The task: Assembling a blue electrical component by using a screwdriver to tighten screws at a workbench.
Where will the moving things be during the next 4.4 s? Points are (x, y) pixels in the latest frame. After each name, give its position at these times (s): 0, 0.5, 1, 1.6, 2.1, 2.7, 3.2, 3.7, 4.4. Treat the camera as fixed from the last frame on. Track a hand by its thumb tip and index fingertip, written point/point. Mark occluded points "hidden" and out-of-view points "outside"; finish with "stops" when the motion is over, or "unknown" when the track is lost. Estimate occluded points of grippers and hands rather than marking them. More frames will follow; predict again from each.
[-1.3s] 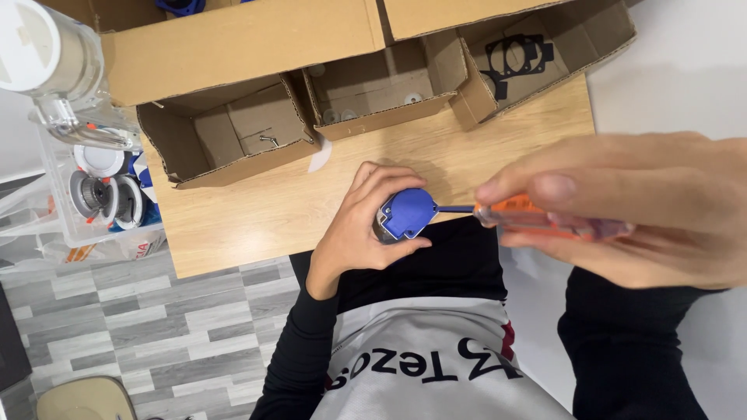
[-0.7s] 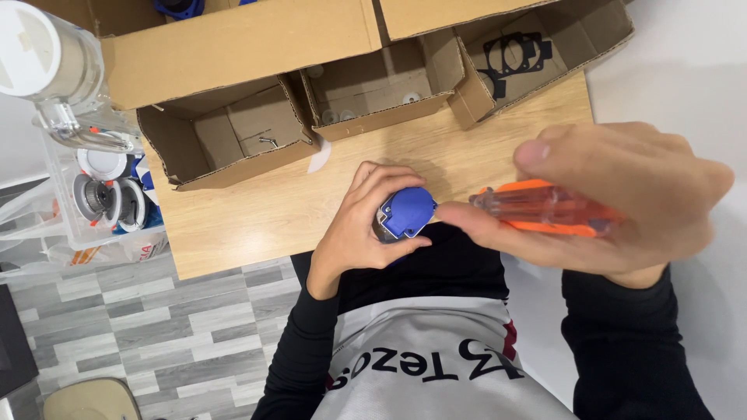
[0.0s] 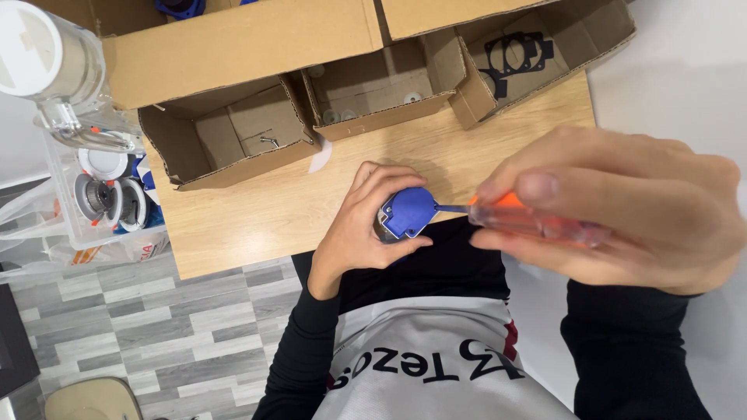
orange-handled screwdriver: (525, 218) (579, 218) (550, 149) (305, 109) (301, 122) (371, 95) (405, 95) (426, 114) (476, 115)
blue electrical socket: (407, 213) (407, 214) (403, 223) (403, 209) (396, 201) (392, 194) stops
small metal screw: hidden hidden hidden hidden hidden (199, 118) (221, 115) (238, 127) (264, 128)
left hand: (434, 245)/(424, 182) (436, 241)/(425, 185) (438, 240)/(423, 202) (438, 228)/(412, 176) (428, 212)/(403, 166) (431, 217)/(397, 163) (327, 188)/(299, 165) (263, 125)/(253, 107) (256, 130)/(251, 108)
right hand: (488, 254)/(542, 199) (520, 226)/(556, 198) (536, 170)/(548, 123) (318, 113)/(315, 59) (309, 129)/(300, 81) (406, 91)/(451, 66) (445, 91)/(498, 74) (473, 112)/(530, 97) (536, 113)/(607, 85)

